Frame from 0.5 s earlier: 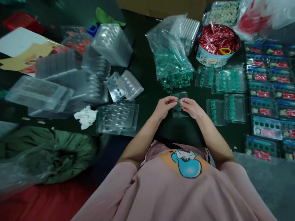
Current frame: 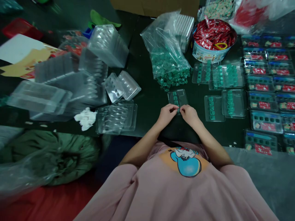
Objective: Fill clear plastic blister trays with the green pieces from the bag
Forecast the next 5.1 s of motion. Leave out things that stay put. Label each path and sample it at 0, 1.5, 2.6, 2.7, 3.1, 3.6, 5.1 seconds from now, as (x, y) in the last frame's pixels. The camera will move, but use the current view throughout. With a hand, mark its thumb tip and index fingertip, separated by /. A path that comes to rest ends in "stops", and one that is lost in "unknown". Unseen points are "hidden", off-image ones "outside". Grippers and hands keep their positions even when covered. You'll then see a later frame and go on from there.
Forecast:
clear blister tray with green pieces: (178, 101) (180, 105) (226, 76) (224, 76) (228, 75) stops
clear plastic blister tray: hidden hidden hidden hidden (127, 118) (145, 112) (181, 106)
clear plastic blister tray: hidden hidden hidden hidden hidden (123, 117) (157, 112)
clear plastic blister tray: hidden hidden hidden hidden hidden (118, 121) (144, 113)
clear plastic blister tray: (110, 118) (110, 118) (110, 118) (110, 118) (109, 121) (100, 122) (106, 121)
left hand: (176, 110)/(179, 109) (172, 111)/(168, 102) (163, 97)/(165, 91) (155, 97)/(156, 92) (112, 113)/(105, 108) (139, 117)/(135, 110) (136, 119)/(127, 114)
right hand: (181, 110)/(180, 111) (188, 109)/(187, 104) (235, 73)/(235, 66) (225, 72)/(225, 64) (153, 110)/(151, 109) (152, 112)/(153, 103) (172, 119)/(167, 113)

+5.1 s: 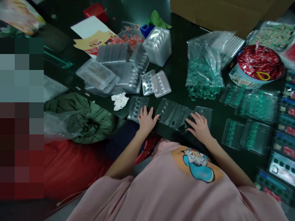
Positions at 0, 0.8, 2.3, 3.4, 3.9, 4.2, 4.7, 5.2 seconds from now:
clear plastic blister tray: (203, 118) (208, 116) stops
clear plastic blister tray: (182, 117) (191, 112) (199, 112) stops
clear plastic blister tray: (166, 112) (172, 112) (175, 111) stops
clear plastic blister tray: (138, 109) (152, 106) stops
left hand: (159, 115)/(153, 108) (186, 122)/(186, 118) (216, 103)/(217, 100) (216, 104)/(214, 102) (217, 104)/(217, 102) (217, 105)/(218, 104) (218, 107)/(220, 104) (220, 105)/(220, 99)
right hand: (190, 127)/(188, 120) (192, 120)/(191, 117) (218, 105)/(216, 102) (217, 106)/(215, 106) (219, 105)/(218, 105) (217, 106)/(218, 107) (219, 107)/(219, 109) (221, 105)/(221, 106)

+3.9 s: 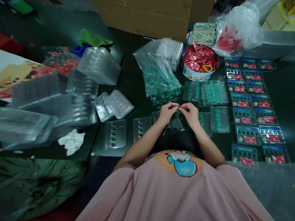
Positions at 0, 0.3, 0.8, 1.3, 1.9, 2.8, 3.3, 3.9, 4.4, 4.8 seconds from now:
small green plastic piece: hidden hidden hidden hidden hidden hidden (179, 99) (174, 101) (174, 104) (174, 106)
left hand: (178, 107)/(178, 105) (179, 109)/(179, 107) (179, 111)/(180, 107) (180, 108)/(178, 103) (176, 107)/(176, 105) (176, 111)/(180, 110) (176, 113)/(179, 109) (172, 104)/(173, 99) (173, 105)/(174, 102) (174, 108)/(174, 105)
right hand: (180, 108)/(181, 108) (179, 109)/(180, 110) (179, 110)/(181, 111) (180, 108)/(182, 108) (178, 108)/(178, 107) (181, 108)/(177, 108) (180, 103)/(178, 100) (176, 100)/(176, 101) (175, 105)/(174, 103) (175, 107)/(174, 106)

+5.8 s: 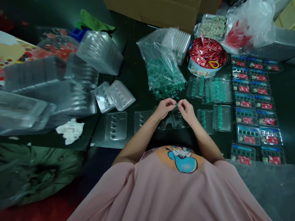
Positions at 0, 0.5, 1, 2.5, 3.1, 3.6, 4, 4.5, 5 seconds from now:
right hand: (178, 106)/(179, 107) (176, 106)/(177, 107) (176, 108)/(177, 111) (178, 108)/(176, 106) (177, 108)/(175, 106) (177, 107)/(176, 105) (178, 106)/(176, 105) (182, 102)/(182, 101) (179, 106)/(179, 105)

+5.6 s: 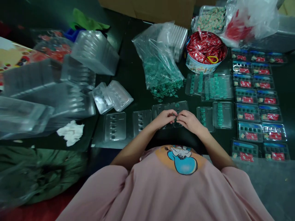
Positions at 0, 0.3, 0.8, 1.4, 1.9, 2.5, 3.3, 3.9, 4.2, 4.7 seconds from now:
small green plastic piece: (176, 118) (179, 122) (180, 110) stops
left hand: (176, 118)/(178, 117) (178, 126)/(179, 122) (179, 109)/(180, 107) (178, 110)/(179, 106) (177, 111)/(179, 108) (176, 111)/(179, 108) (176, 110)/(179, 109) (177, 109)/(179, 107) (179, 110)/(180, 108) (176, 109)/(178, 110)
right hand: (178, 121)/(176, 121) (180, 122)/(181, 123) (182, 111)/(180, 110) (183, 111)/(180, 108) stops

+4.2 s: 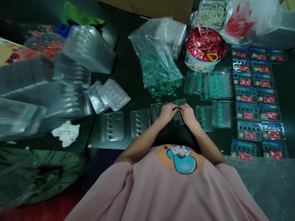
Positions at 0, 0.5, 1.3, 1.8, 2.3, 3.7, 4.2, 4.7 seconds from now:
small green plastic piece: hidden hidden (178, 99) (172, 99) (174, 108) (178, 123) (179, 116) (179, 112)
left hand: (177, 110)/(178, 108) (175, 108)/(176, 110) (176, 110)/(178, 109) (170, 101)/(171, 97) (175, 112)/(172, 110) (178, 125)/(176, 125) (176, 117)/(177, 116) (175, 114)/(179, 113)
right hand: (181, 109)/(178, 109) (180, 109)/(177, 107) (179, 100)/(177, 100) (174, 100)/(172, 99) (176, 110)/(177, 111) (180, 124)/(181, 126) (180, 117)/(182, 117) (182, 112)/(179, 112)

